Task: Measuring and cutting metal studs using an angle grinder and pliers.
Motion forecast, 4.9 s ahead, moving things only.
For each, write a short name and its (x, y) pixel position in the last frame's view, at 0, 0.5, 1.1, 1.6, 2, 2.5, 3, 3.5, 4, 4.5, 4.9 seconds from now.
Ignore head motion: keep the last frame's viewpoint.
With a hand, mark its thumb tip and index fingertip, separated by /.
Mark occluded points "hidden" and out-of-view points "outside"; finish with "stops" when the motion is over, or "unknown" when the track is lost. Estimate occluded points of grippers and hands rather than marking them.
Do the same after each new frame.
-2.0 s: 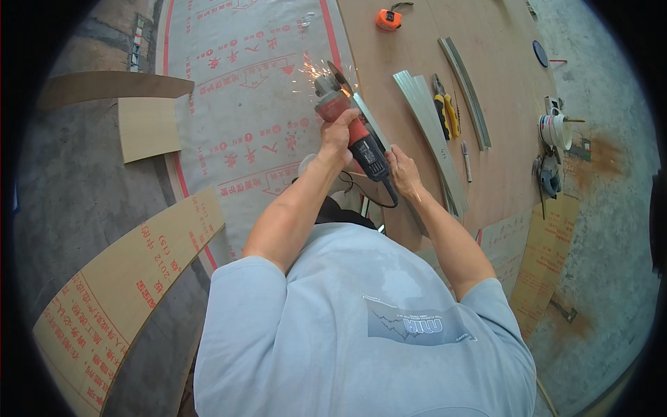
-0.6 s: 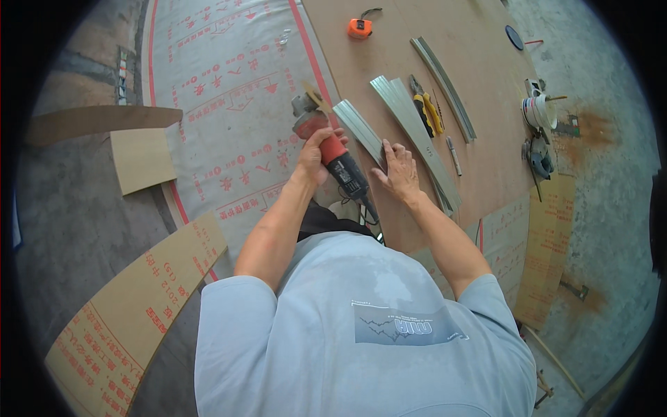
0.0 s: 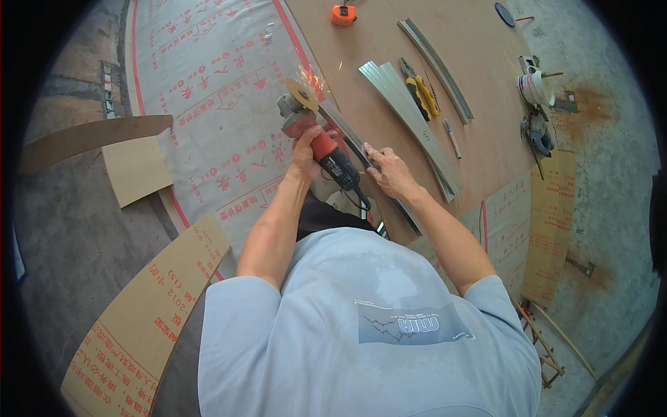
red and black angle grinder: (322, 145) (323, 143) (324, 146) (326, 148) (327, 146) (298, 150) (286, 161) (282, 162) (287, 160) (311, 149) (315, 143)
silver metal stud: (365, 158) (365, 158) (365, 159) (365, 159) (366, 158) (378, 157) (387, 163) (483, 162) (484, 174) stops
silver metal stud: (414, 121) (414, 121) (414, 121) (414, 121) (414, 121) (414, 121) (414, 121) (414, 121) (408, 127) (374, 161) (376, 162)
left hand: (318, 127)/(321, 123) (319, 125)/(321, 122) (322, 128)/(325, 124) (324, 130)/(329, 128) (324, 127)/(327, 127) (296, 134)/(299, 127) (282, 147)/(290, 144) (280, 147)/(285, 144) (286, 145)/(292, 143) (311, 130)/(313, 133) (319, 125)/(319, 128)
right hand: (370, 169)/(367, 146) (370, 169)/(366, 146) (370, 170)/(366, 146) (369, 169)/(365, 146) (370, 169)/(366, 146) (387, 168)/(375, 160) (388, 177)/(387, 169) (478, 178)/(482, 173) (404, 138)/(415, 121) (374, 169)/(381, 162) (373, 169)/(381, 163)

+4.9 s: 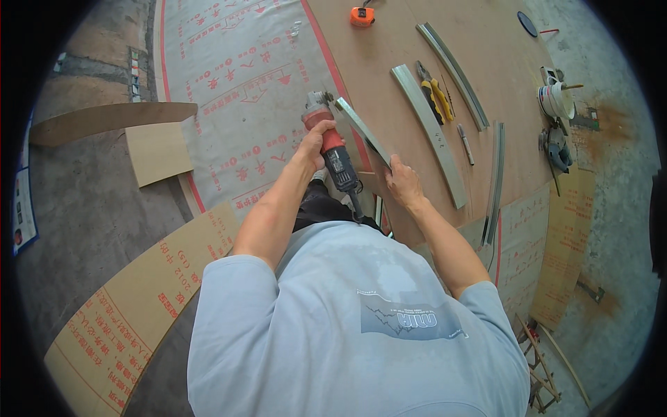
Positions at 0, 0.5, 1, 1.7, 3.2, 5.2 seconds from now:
red and black angle grinder: (329, 140) (334, 137) (343, 130) (344, 131) (334, 136) (338, 141)
left hand: (334, 122)/(334, 125) (341, 119)/(338, 121) (343, 112)/(342, 113) (343, 113)/(342, 113) (335, 118)/(335, 116) (340, 126)/(345, 124)
right hand: (385, 169)/(393, 164) (386, 167)/(394, 162) (386, 166)/(394, 163) (387, 167)/(395, 162) (394, 167)/(396, 138) (381, 179)/(382, 153)

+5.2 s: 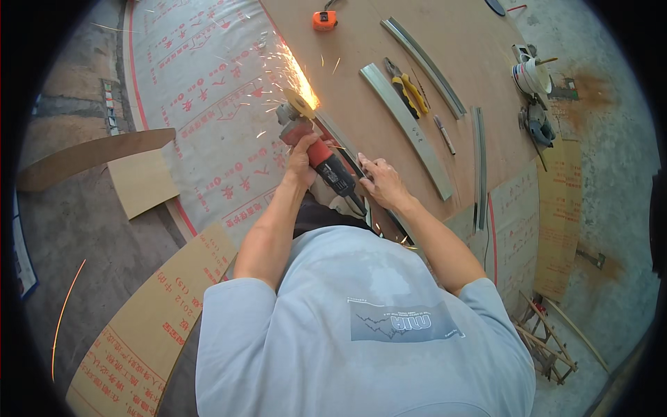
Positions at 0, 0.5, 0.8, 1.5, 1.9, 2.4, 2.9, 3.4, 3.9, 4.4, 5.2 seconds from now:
red and black angle grinder: (316, 150) (319, 151) (304, 154) (302, 156) (308, 153) (314, 151) (320, 142) (323, 143) (327, 146) (329, 147) (319, 150)
silver metal stud: (362, 172) (368, 167) (468, 145) (478, 167) stops
silver metal stud: (411, 128) (411, 128) (411, 128) (394, 141) (373, 167) (374, 165) (371, 163) (370, 159) (370, 158) (369, 159) (371, 164)
left hand: (315, 135)/(321, 132) (318, 137)/(322, 134) (302, 139)/(305, 128) (300, 142)/(306, 139) (308, 134)/(310, 137) (314, 130)/(313, 132) (318, 124)/(316, 123) (319, 124)/(317, 124) (322, 127)/(321, 126) (325, 128)/(322, 130) (317, 133)/(318, 127)
right hand: (363, 181)/(361, 156) (369, 180)/(366, 154) (458, 155)/(469, 132) (392, 147)/(401, 138) (374, 174)/(380, 168) (374, 170)/(380, 165) (374, 170)/(380, 164) (374, 169)/(381, 163) (375, 169)/(382, 162) (374, 170)/(382, 163) (378, 177)/(372, 150)

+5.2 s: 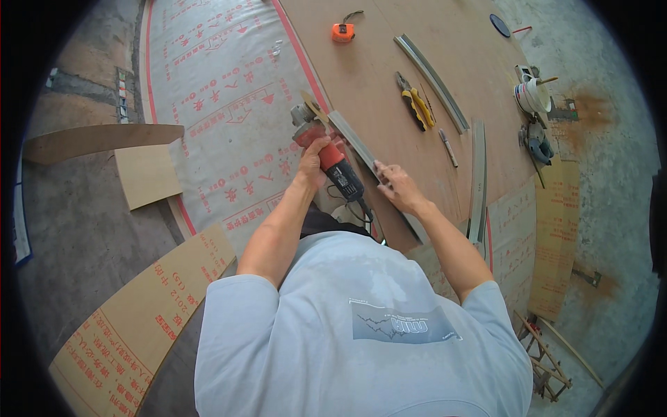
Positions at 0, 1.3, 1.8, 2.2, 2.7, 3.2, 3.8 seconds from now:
red and black angle grinder: (328, 154) (328, 151) (330, 155) (331, 156) (324, 149) (387, 154) (447, 216)
silver metal stud: (377, 171) (372, 179) (372, 178) (373, 176) (388, 156) (412, 163) (388, 165)
left hand: (328, 137)/(328, 133) (328, 134)/(333, 135) (331, 140)/(337, 140) (331, 139)/(337, 141) (324, 135)/(330, 131) (395, 141)/(403, 144) (382, 180)/(402, 169)
right hand: (383, 184)/(379, 159) (375, 191)/(372, 169) (374, 191)/(372, 169) (374, 191)/(372, 168) (384, 176)/(384, 161) (379, 228)/(370, 219) (424, 234)/(443, 229)

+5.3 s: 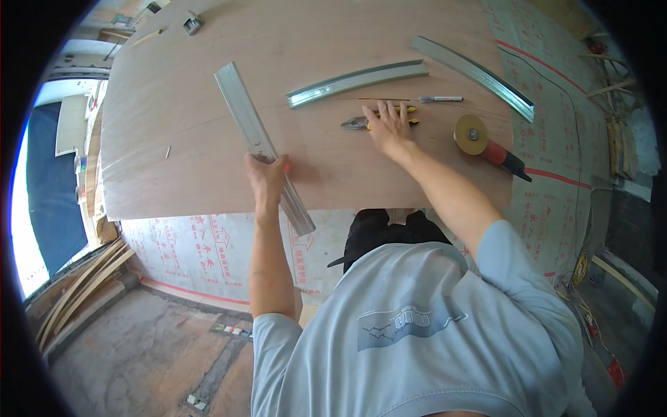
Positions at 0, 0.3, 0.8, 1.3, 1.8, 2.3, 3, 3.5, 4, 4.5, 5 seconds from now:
silver metal stud: (263, 149) (247, 158) (275, 175) (330, 184) (357, 173) (343, 148) (344, 140) (445, 129) (323, 178) (325, 205) (336, 209)
yellow and black pliers: (373, 121) (364, 167) (448, 224) (480, 251) (479, 248) (476, 243) (470, 241) (452, 231) (486, 227) (490, 240) (490, 238)
left hand: (283, 155)/(265, 157) (265, 153)/(254, 150) (265, 157)/(260, 156) (311, 160)/(304, 158) (354, 137)/(335, 139) (350, 121)/(313, 112) (351, 116)/(318, 108) (458, 163)/(437, 125) (258, 167)/(274, 107) (249, 198)/(273, 151) (260, 197)/(289, 144)
right hand: (371, 123)/(364, 105) (366, 173)/(368, 154) (457, 243)/(440, 229) (477, 264)/(467, 240) (472, 261)/(471, 240) (468, 254)/(468, 238) (463, 253)/(461, 233) (461, 250)/(456, 241) (480, 242)/(470, 233) (486, 255)/(481, 235) (486, 252)/(483, 231)

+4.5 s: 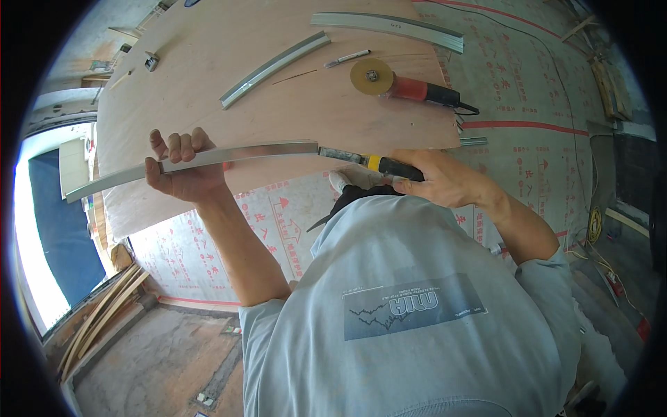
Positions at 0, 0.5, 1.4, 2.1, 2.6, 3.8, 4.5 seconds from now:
silver metal stud: (192, 160) (190, 158) (253, 134) (315, 129) (322, 134) (287, 88) (360, 89)
yellow and black pliers: (373, 163) (372, 160) (391, 133) (437, 139) (435, 144) (401, 111) (479, 115)
left hand: (147, 164)/(154, 133) (147, 160)/(155, 126) (303, 122)/(293, 116) (282, 141)/(289, 136) (298, 143)/(306, 141) (259, 96)/(266, 97) (325, 95)/(330, 86)
right hand: (395, 187)/(390, 168) (395, 184)/(390, 163) (413, 149)/(418, 140) (458, 190)/(437, 180) (439, 191)/(428, 171) (408, 131)/(397, 143) (489, 129)/(474, 135)

